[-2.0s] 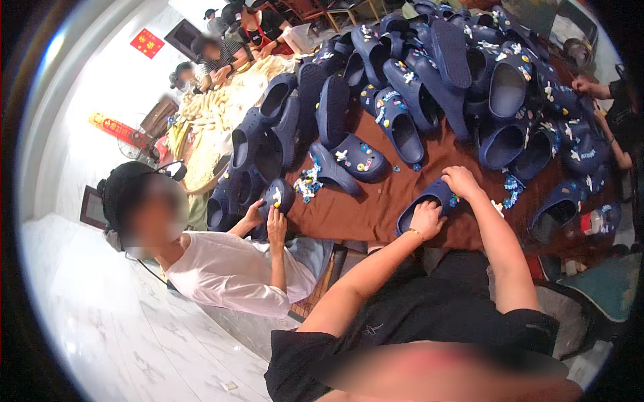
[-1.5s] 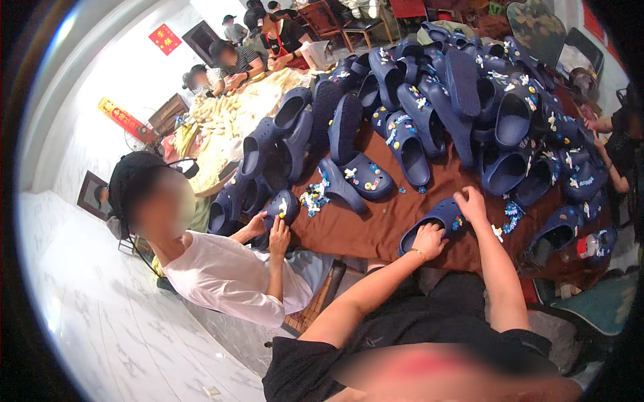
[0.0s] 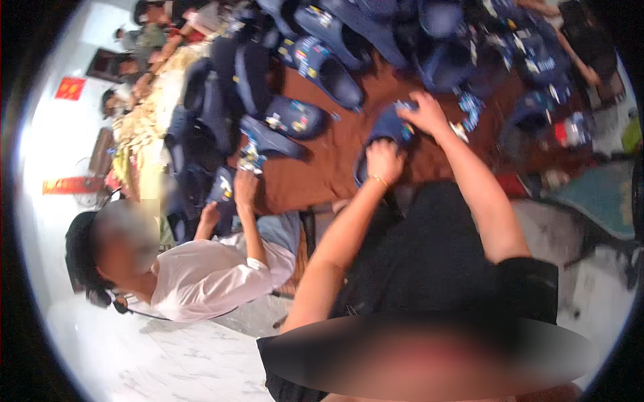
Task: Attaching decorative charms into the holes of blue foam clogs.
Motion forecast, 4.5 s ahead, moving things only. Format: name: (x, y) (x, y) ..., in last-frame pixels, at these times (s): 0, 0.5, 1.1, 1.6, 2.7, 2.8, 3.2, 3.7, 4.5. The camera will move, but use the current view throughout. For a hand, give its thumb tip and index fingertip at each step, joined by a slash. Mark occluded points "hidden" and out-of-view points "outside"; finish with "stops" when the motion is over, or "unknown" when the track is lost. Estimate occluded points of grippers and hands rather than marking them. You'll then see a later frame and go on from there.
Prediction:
blue and white charm: (406, 133) (408, 133) (408, 132) (396, 119) hidden hidden hidden hidden hidden
left hand: (404, 154)/(392, 149) (404, 154)/(395, 147) (406, 153)/(396, 146) (398, 143)/(390, 140) stops
right hand: (400, 110)/(414, 96) (401, 102)/(411, 103) (391, 104)/(398, 103) (415, 102)/(413, 104) (388, 112)/(402, 121) (390, 109)/(402, 117) (398, 105)/(404, 111) (395, 107)/(402, 121) (400, 108)/(400, 124)

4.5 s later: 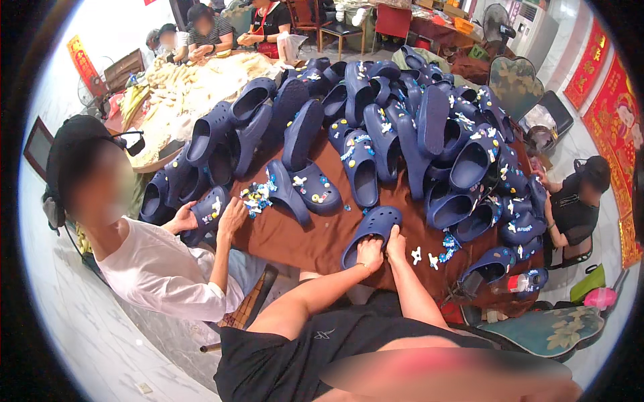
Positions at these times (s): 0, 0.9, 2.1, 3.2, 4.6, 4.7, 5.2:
navy blue foam clog: (371, 234) (370, 235) (311, 253) (322, 241) (368, 242) stops
small round blue charm: (347, 208) (347, 208) (353, 209) hidden (422, 230) (421, 229) (398, 226)
left hand: (380, 251)/(379, 243) (379, 253)/(378, 245) (325, 269)/(315, 265) (329, 264)/(323, 259) (378, 266)/(363, 258) stops
right hand: (396, 224)/(388, 236) (394, 224)/(387, 236) (355, 217)/(355, 211) (372, 224)/(373, 222) (421, 239)/(421, 235) (418, 235)/(419, 229) (396, 228)/(397, 222)

